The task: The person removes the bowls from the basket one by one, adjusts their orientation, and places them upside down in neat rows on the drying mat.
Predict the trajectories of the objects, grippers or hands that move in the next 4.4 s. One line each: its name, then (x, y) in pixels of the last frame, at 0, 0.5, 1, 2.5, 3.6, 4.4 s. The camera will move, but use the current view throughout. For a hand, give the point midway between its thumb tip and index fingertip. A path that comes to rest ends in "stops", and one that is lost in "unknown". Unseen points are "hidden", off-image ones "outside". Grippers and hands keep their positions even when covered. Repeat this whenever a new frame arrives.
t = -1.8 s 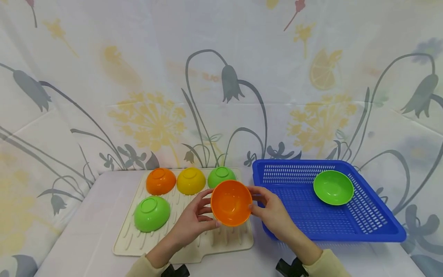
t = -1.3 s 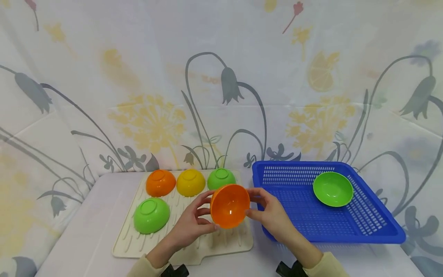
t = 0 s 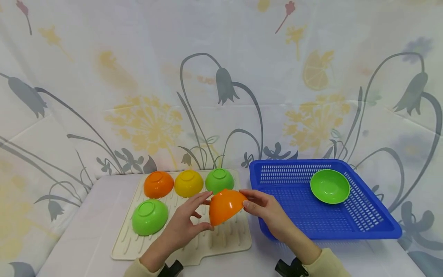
orange plastic bowl: (226, 206) (227, 205) (225, 207) (189, 215) stops
left hand: (216, 209) (217, 209) (218, 204) (189, 208) stops
right hand: (243, 196) (242, 197) (237, 202) (198, 210) (199, 211) (220, 190)

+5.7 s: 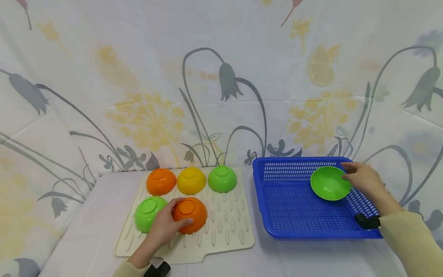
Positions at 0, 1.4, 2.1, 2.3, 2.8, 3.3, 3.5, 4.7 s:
green plastic bowl: (330, 183) (290, 178) (244, 198) (234, 202) (225, 203) (223, 203) (221, 202) (226, 202)
left hand: (192, 209) (192, 207) (196, 205) (203, 205) (217, 205) (214, 204) (214, 204) (218, 200)
right hand: (343, 171) (304, 171) (260, 188) (250, 192) (242, 193) (239, 193) (238, 193) (243, 193)

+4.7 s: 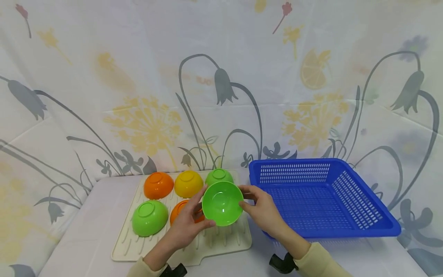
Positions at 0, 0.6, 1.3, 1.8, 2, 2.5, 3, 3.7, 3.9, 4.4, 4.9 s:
green plastic bowl: (223, 203) (222, 202) (218, 199) (219, 203) (219, 203) (220, 204) (218, 206) (219, 207) (221, 208) (224, 214) (224, 218)
left hand: (215, 202) (212, 205) (211, 205) (213, 210) (211, 206) (211, 206) (212, 206) (215, 206) (217, 208) (222, 212) (220, 214)
right hand: (240, 195) (239, 196) (234, 194) (233, 196) (233, 196) (232, 201) (229, 204) (231, 203) (233, 205) (236, 210) (234, 211)

